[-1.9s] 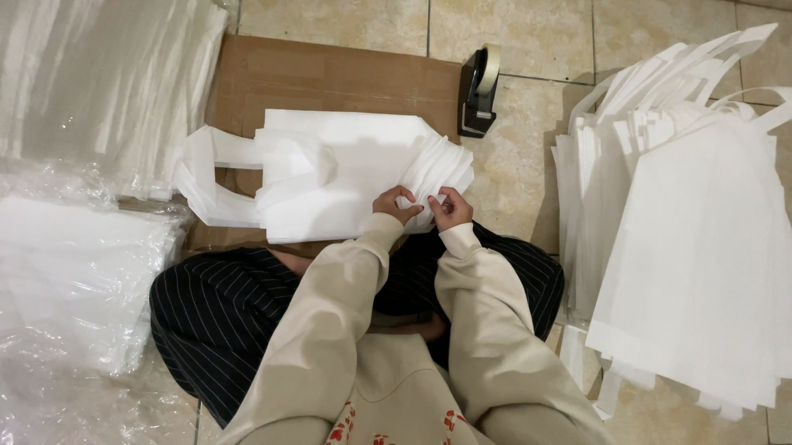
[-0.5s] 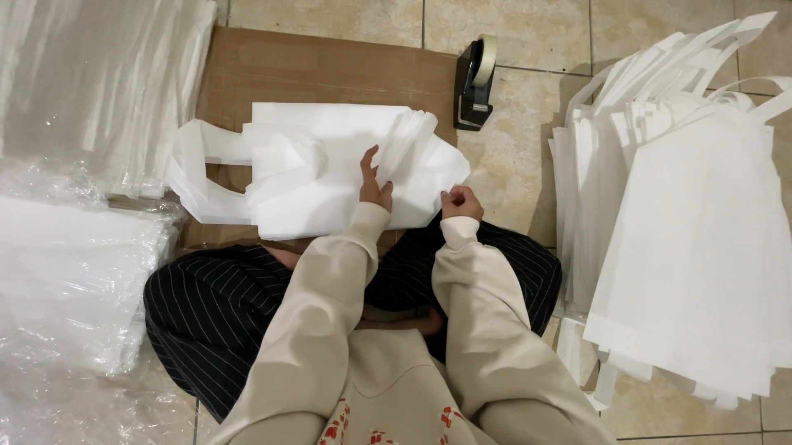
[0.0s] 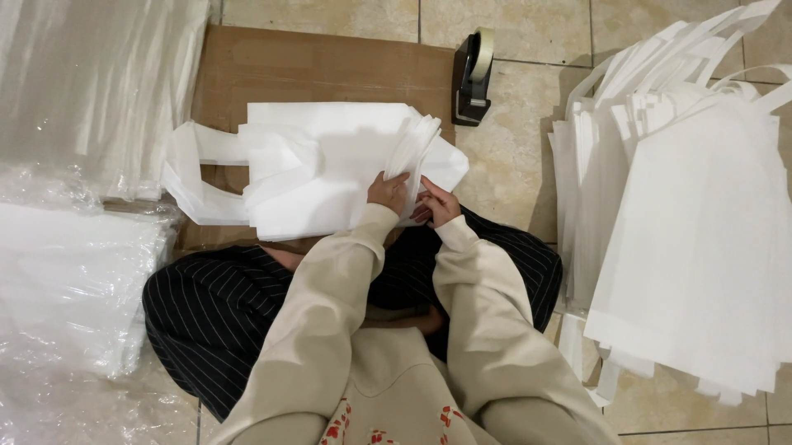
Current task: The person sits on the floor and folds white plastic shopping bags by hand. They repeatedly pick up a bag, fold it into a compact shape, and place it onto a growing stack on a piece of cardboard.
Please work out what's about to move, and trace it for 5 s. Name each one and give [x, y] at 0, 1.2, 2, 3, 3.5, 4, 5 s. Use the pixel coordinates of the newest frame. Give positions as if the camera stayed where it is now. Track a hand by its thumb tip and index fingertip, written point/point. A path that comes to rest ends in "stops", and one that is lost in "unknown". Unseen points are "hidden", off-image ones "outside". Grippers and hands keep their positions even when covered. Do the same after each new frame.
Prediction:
white bag with handles: [698, 241] [698, 241] [698, 241] [698, 241] [698, 241] [698, 241] [692, 217]
left hand: [400, 184]/[406, 176] [412, 185]/[408, 178] [416, 186]/[410, 180] [407, 187]/[404, 183] [424, 199]/[421, 195] [442, 246]/[440, 220] [689, 239]/[712, 173]
right hand: [426, 198]/[423, 178] [434, 196]/[444, 198] [428, 190]/[428, 195] [435, 192]/[443, 193] [431, 183]/[426, 195] [491, 220]/[500, 205] outside

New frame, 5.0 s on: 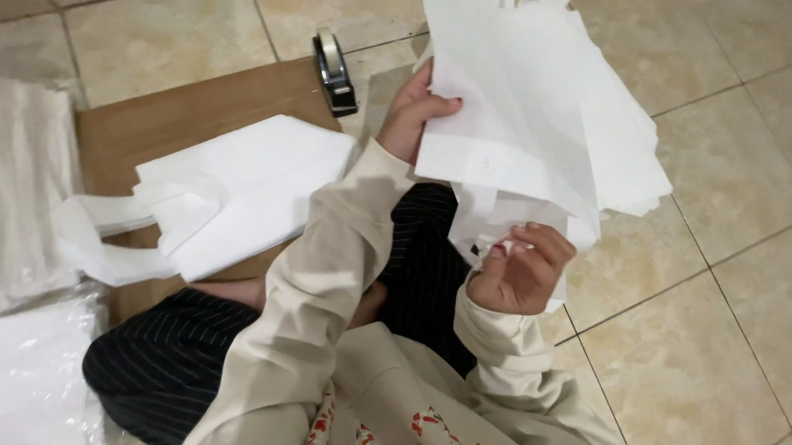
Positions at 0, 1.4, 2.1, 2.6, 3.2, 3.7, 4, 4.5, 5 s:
white bag with handles: [510, 105] [285, 108] [270, 198] [231, 217] [226, 184] [244, 192] stops
left hand: [459, 109]/[460, 55] [245, 241]/[245, 233] [228, 234]/[215, 212] [108, 229]/[142, 226] [262, 209]/[254, 194] [245, 210]/[212, 192] [165, 214]/[122, 197] [195, 224]/[164, 208] [507, 204]/[531, 169]
right hand: [504, 243]/[514, 246] [224, 160]/[192, 139] [180, 93]/[210, 143] [191, 172]/[212, 163] [270, 168]/[264, 138] [288, 181]/[292, 152] [291, 182]/[294, 154] [303, 163]/[308, 153] [539, 181]/[558, 166]

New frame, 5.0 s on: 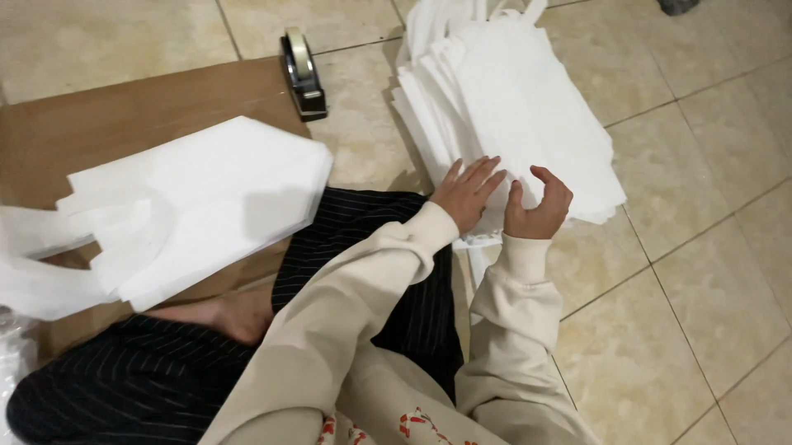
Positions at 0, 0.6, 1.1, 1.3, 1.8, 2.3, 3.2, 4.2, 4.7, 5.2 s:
stack of white bags: [198, 208] [198, 208] [198, 208] [198, 208] [198, 208] [198, 208] [198, 208] [198, 208] [198, 208] [203, 191]
white bag with handles: [538, 117] [547, 126] [584, 71] [476, 83] [215, 184] [240, 154] [193, 187] [202, 190] [204, 184] hidden
left hand: [482, 206]/[505, 172] [505, 171]/[522, 162] [426, 128]/[431, 114] [315, 123]/[344, 128] [212, 242]/[208, 207] [224, 228]/[219, 225] [54, 227]/[55, 227] [222, 222]/[221, 218] [237, 206]/[216, 194] [128, 225]/[101, 244]
right hand: [516, 184]/[533, 170] [528, 195]/[575, 175] [462, 194]/[530, 213] [374, 196]/[434, 193] [257, 189]/[234, 175] [196, 191]/[168, 185] [218, 232]/[208, 224] [256, 195]/[272, 159] [257, 196]/[270, 159] [268, 178]/[286, 147]

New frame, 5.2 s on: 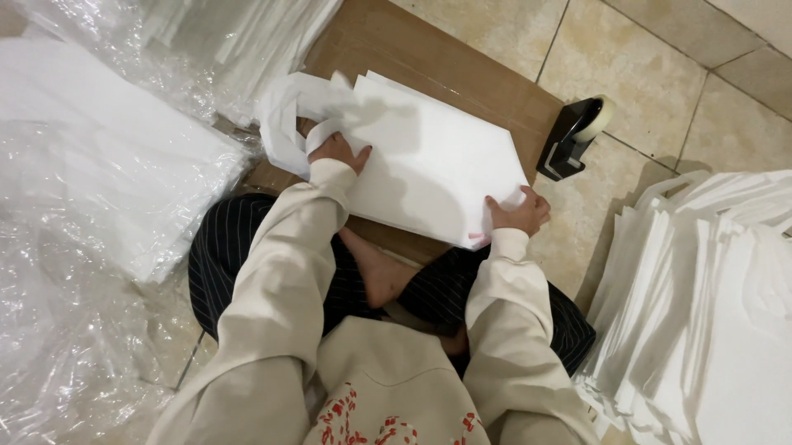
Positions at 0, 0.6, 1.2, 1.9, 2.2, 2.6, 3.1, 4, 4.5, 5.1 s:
stack of white bags: [427, 161] [438, 176] [458, 166] [458, 148] [457, 149] [455, 160] [446, 164] [447, 167] stops
left hand: [370, 146]/[336, 138] [381, 160]/[351, 141] [411, 142]/[363, 112] [366, 161]/[334, 125] [393, 143]/[355, 97] [391, 151]/[355, 96] [385, 165]/[361, 122] [439, 194]/[435, 153] [425, 215]/[423, 178] [406, 204]/[411, 188]
right hand: [487, 200]/[522, 189] [500, 212]/[543, 215] [535, 222]/[554, 217] [532, 216]/[534, 226] [509, 207]/[512, 212] [512, 215]/[531, 211] [508, 224]/[519, 223] [478, 200]/[513, 188] [475, 200]/[511, 188] [414, 201]/[429, 175]

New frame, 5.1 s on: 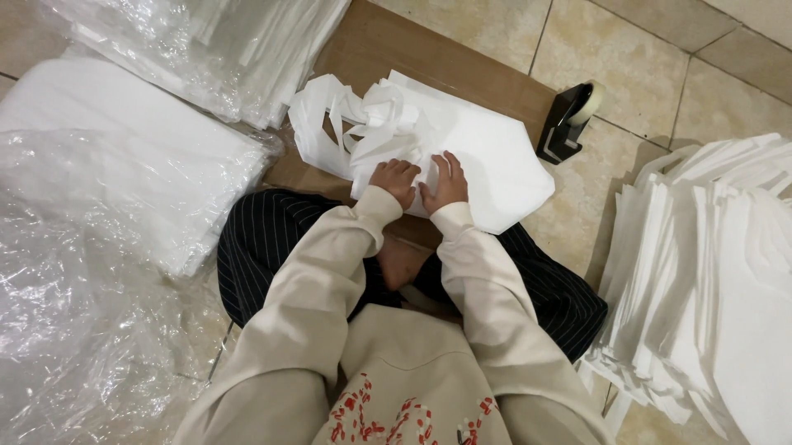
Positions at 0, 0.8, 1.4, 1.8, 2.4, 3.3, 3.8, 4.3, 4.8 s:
left hand: [413, 188]/[417, 174] [390, 178]/[387, 163] [348, 138]/[325, 119] [349, 147]/[333, 120] [390, 175]/[396, 158] [386, 150]/[382, 132] [349, 140]/[327, 111] [381, 157]/[387, 141] [401, 199]/[404, 180]
right hand: [421, 184]/[433, 158] [417, 188]/[442, 155] [386, 208]/[392, 172] [440, 163]/[452, 162] [479, 152]/[495, 145] [378, 200]/[405, 153] [443, 154]/[459, 167] [468, 152]/[490, 175] [456, 151]/[487, 139]

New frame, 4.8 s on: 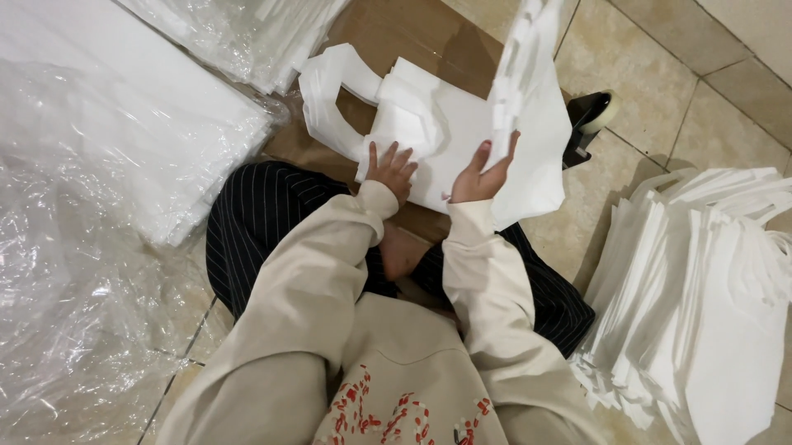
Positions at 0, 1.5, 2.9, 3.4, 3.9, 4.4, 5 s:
left hand: [409, 185]/[414, 165] [358, 116]/[365, 95] [378, 143]/[378, 131] [400, 144]/[389, 138] [399, 125]/[389, 110] [374, 122]/[367, 96] [406, 165]/[412, 141]
right hand: [486, 143]/[519, 135] [468, 156]/[479, 162] [430, 149]/[447, 140] [424, 161]/[439, 150] [436, 156]/[440, 153] [448, 157]/[453, 157] [516, 131]/[519, 129]

